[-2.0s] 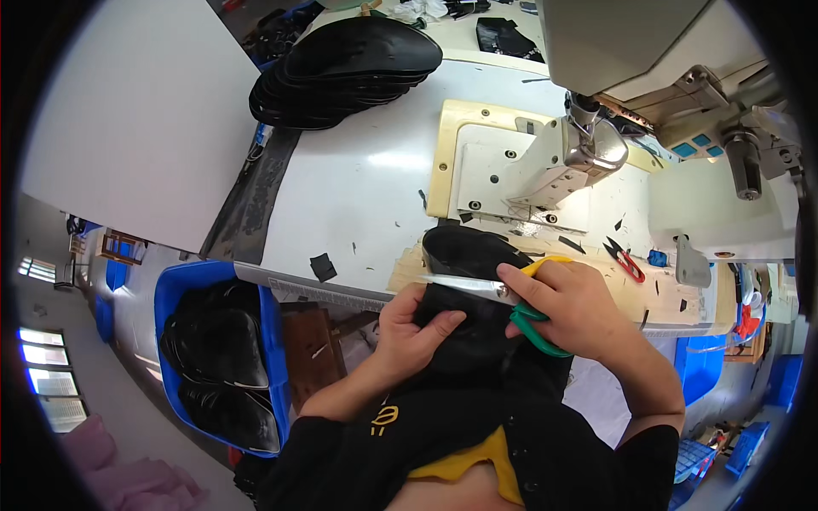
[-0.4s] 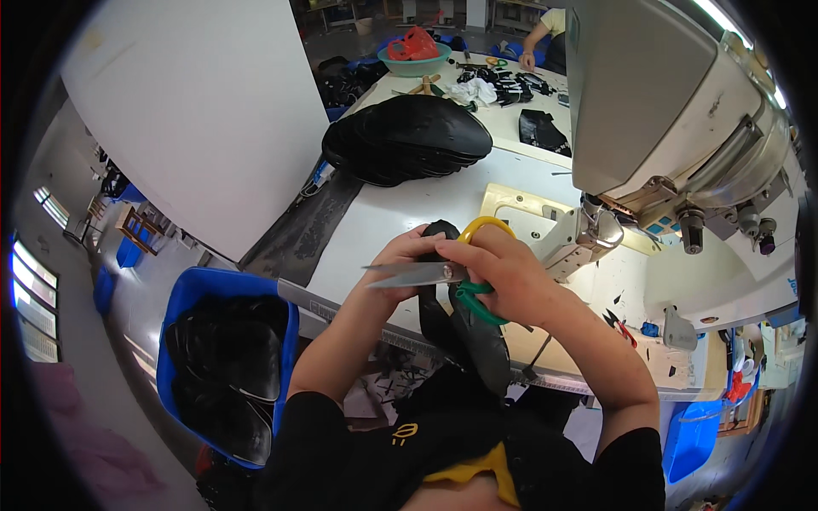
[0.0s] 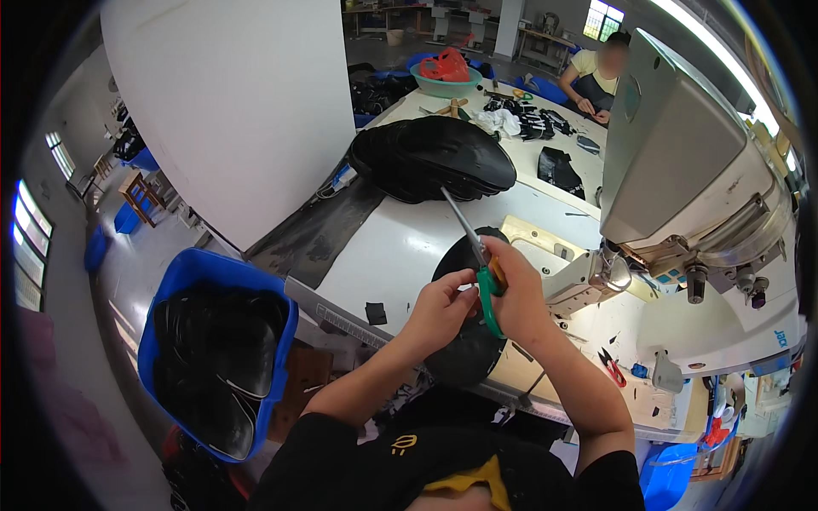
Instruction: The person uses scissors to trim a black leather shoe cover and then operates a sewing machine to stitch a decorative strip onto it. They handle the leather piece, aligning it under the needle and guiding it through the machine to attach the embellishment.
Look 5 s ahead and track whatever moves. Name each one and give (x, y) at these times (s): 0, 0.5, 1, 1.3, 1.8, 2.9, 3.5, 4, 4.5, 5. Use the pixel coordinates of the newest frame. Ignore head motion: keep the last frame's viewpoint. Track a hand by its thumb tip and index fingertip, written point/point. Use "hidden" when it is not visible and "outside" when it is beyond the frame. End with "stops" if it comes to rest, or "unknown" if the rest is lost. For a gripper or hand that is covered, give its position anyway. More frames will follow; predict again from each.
scissors with green and yellow handles: (483, 258) (494, 281) (496, 287) (528, 275) (542, 324) (647, 408) (678, 413) (681, 405) stops
black leather shoe upper: (465, 319) (459, 303) (459, 306) (466, 315) (457, 305) (482, 314) (458, 317) (472, 323) (481, 315) (458, 142)
left hand: (475, 292)/(483, 279) (489, 304)/(495, 295) (493, 308)/(499, 301) (499, 311)/(503, 309) (475, 297)/(485, 292) (491, 301)/(493, 295) (491, 252)/(488, 253) (492, 252)/(482, 262) (470, 293)/(461, 274) (415, 125)/(413, 123)
right hand: (483, 285)/(484, 241) (491, 303)/(493, 261) (491, 304)/(498, 270) (515, 303)/(526, 266) (538, 342)/(546, 302) (635, 396)/(662, 387) (674, 418)/(679, 415) (659, 402)/(651, 409) (499, 257)/(497, 253) (484, 128)/(503, 114)

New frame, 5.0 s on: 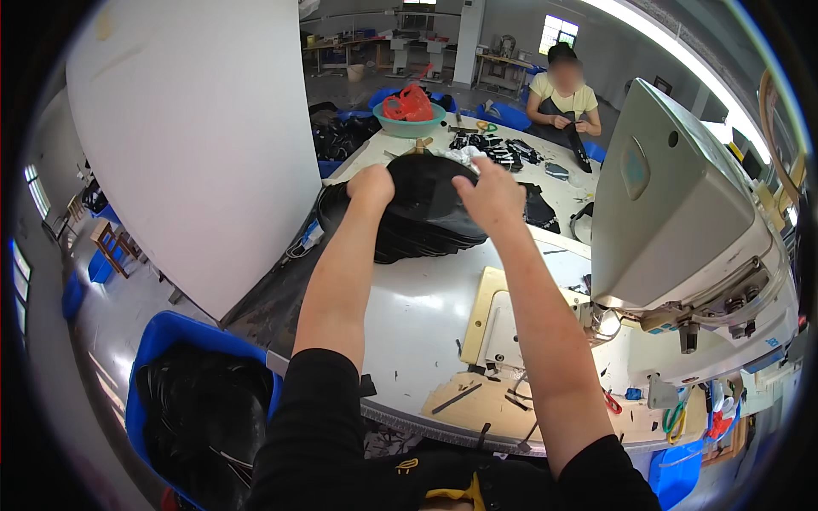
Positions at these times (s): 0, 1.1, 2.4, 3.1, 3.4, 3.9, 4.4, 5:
black leather shoe upper with decorated strap: (539, 208) (533, 212) (587, 139) (387, 337) (400, 367) (548, 392) (556, 388) (564, 359)
black leather shoe upper with decorated strap: (582, 222) (582, 222) (545, 180) (392, 291) stops
left hand: (382, 178)/(380, 174) (335, 226)/(316, 220) (348, 226)/(328, 219) (283, 286)/(277, 276) (357, 353)/(353, 313) (559, 371)/(560, 358) (561, 390)/(579, 389) (560, 351)/(581, 354)
right hand: (456, 181)/(475, 162) (524, 207)/(540, 204) (584, 149)/(585, 146) (373, 306)/(362, 298) (443, 330)/(442, 319) (589, 388)/(600, 365) (600, 390)/(600, 372) (609, 362)/(608, 346)

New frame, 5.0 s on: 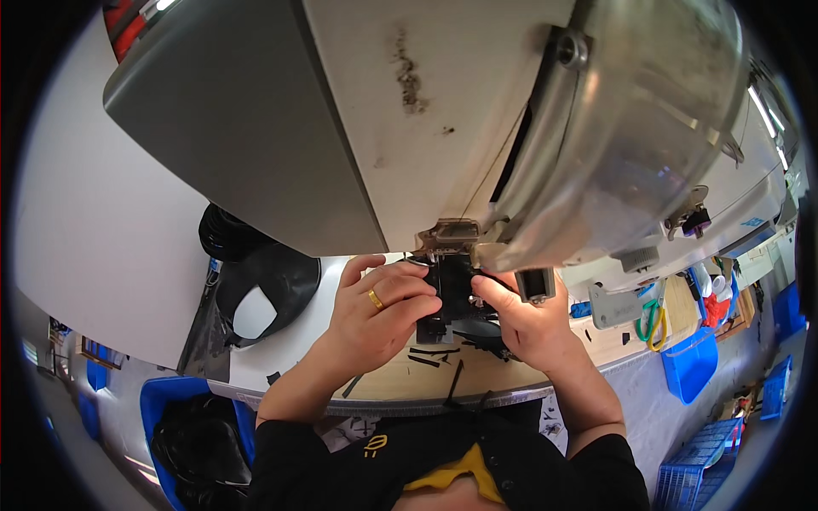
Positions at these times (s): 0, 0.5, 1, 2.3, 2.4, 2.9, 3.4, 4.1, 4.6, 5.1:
black leather shoe upper with decorated strap: (458, 300) (460, 311) (460, 309) (471, 310) (472, 310) (433, 296) (425, 297) (419, 298) (447, 289) (451, 280)
left hand: (417, 305)/(434, 305) (416, 309)/(435, 305) (411, 302)/(432, 296) (426, 274)/(423, 266) (412, 258)/(413, 248) (399, 250)/(400, 236) (387, 258)/(388, 243) (388, 279)/(394, 275) (422, 314)/(438, 305) (412, 301)/(434, 292)
right hand: (498, 298)/(478, 282) (501, 302)/(478, 282) (494, 280)/(481, 266) (493, 256)/(485, 245) (492, 254)/(485, 245) (477, 261)/(474, 252) (461, 275)/(454, 261) (419, 337)/(431, 295) (494, 304)/(468, 277) (504, 289)/(468, 263)

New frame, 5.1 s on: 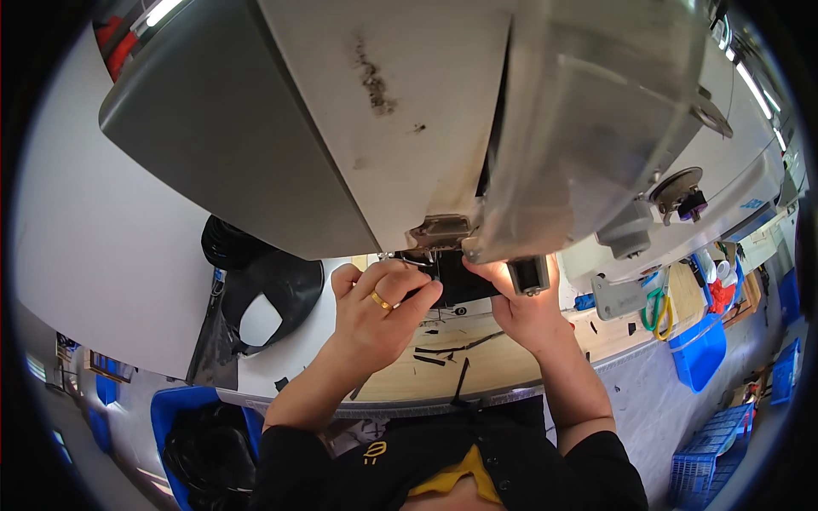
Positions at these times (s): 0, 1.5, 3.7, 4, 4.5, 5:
black leather shoe upper with decorated strap: (454, 278) (454, 278) (299, 179) stops
black leather shoe upper with decorated strap: (271, 300) (271, 300) (271, 300) (268, 304) (307, 329) (386, 375)
left hand: (415, 300)/(436, 290) (416, 295)/(433, 285) (218, 214)/(206, 214) (247, 315)/(229, 308) (300, 323)/(292, 302) (372, 403)/(364, 386)
right hand: (507, 285)/(469, 260) (493, 268)/(481, 251) (508, 289)/(502, 281) (490, 303)/(485, 296) (340, 365)/(332, 347) (408, 341)/(410, 310)

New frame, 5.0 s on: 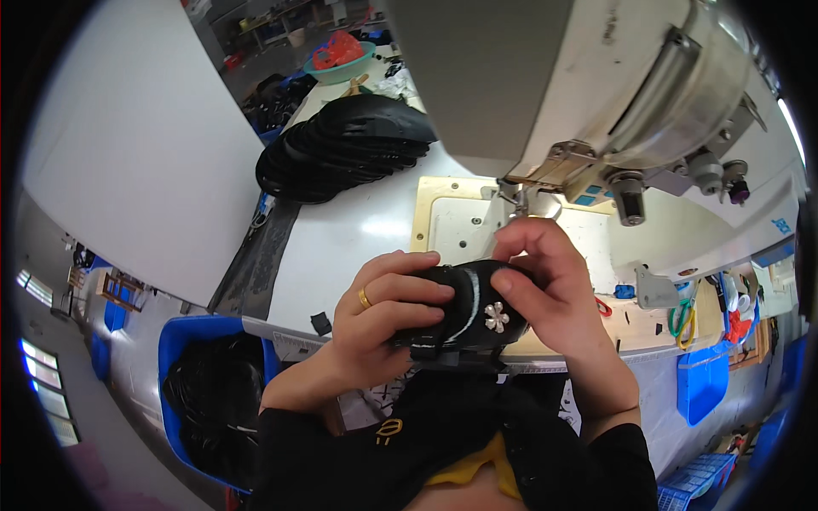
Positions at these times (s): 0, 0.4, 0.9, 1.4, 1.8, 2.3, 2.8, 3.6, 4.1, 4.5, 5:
black leather shoe upper with decorated strap: (460, 307) (518, 276) (519, 261) (522, 266) (523, 266) (516, 264) (515, 263) (510, 259) (503, 261) stops
left hand: (438, 337)/(441, 313) (497, 269)/(522, 263) (485, 249)/(512, 239) (487, 247)/(511, 236) (491, 259)/(515, 248) (489, 247)/(510, 239) (501, 234)/(508, 224) (472, 170)/(468, 153) unknown
right hand: (494, 271)/(498, 243) (545, 299)/(553, 258) (551, 261)/(543, 233) (549, 259)/(546, 238) (556, 251)/(542, 232) (562, 241)/(538, 214) (560, 225)/(546, 204) (563, 220)/(567, 218) (558, 217)/(558, 212) stops

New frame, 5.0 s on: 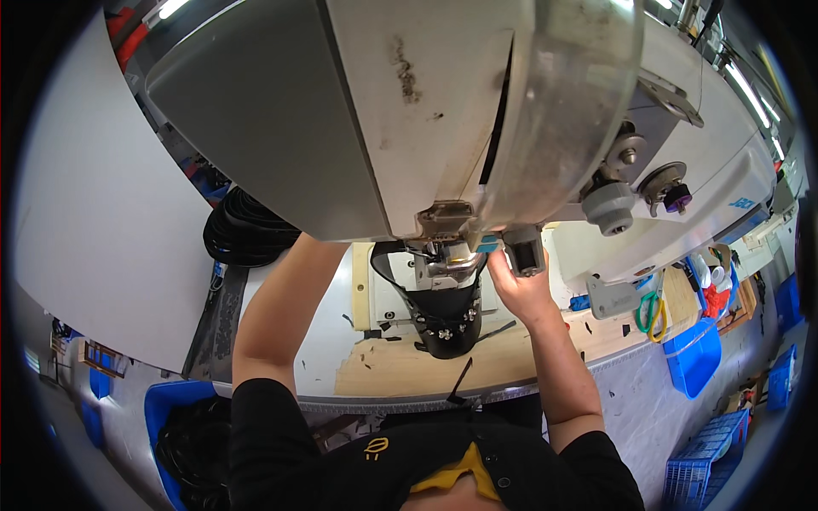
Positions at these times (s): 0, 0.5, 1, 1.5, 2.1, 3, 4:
black leather shoe upper with decorated strap: (437, 301) (418, 276) (420, 277) (452, 287) (449, 278) (449, 280) (445, 266)
right hand: (493, 248)/(490, 238) (460, 274)/(452, 258) (459, 275)/(452, 254) (634, 286)/(630, 278) (764, 219)/(763, 215) (470, 318)/(462, 280) (492, 268)/(462, 254)

